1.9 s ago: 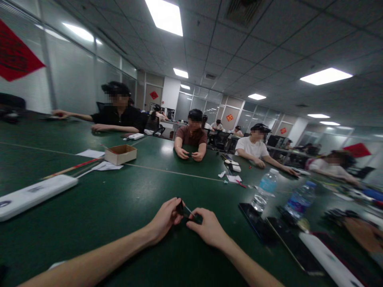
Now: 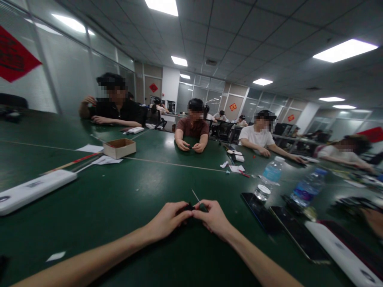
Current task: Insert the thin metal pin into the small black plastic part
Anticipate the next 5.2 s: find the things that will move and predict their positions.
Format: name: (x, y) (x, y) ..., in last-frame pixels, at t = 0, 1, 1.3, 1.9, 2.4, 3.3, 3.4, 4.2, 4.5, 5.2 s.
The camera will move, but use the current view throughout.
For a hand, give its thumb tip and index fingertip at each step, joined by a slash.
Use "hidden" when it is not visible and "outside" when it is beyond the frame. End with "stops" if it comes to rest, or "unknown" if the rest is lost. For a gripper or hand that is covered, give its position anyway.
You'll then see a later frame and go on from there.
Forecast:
small black plastic part: (188, 209) (182, 222) (181, 224) (181, 225) (186, 205) (180, 203) (181, 202) (182, 209) stops
thin metal pin tool with black handle: (200, 204) (192, 223) (193, 221) (194, 215) (207, 201) (203, 210) (203, 213) stops
left hand: (192, 211)/(192, 217) (190, 210)/(188, 216) (191, 216)/(186, 223) (192, 215)/(189, 224) (188, 203)/(191, 204) (187, 206)/(189, 199) (188, 206)/(190, 199) (188, 212)/(191, 205) (188, 211)/(192, 206) (188, 209)/(192, 204)
right hand: (193, 211)/(194, 211) (191, 227)/(185, 220) (186, 229)/(188, 222) (184, 228)/(192, 220) (200, 202)/(200, 205) (205, 216)/(201, 211) (204, 216)/(201, 214) (204, 219)/(201, 218) (205, 219)/(202, 218) (204, 215)/(202, 217)

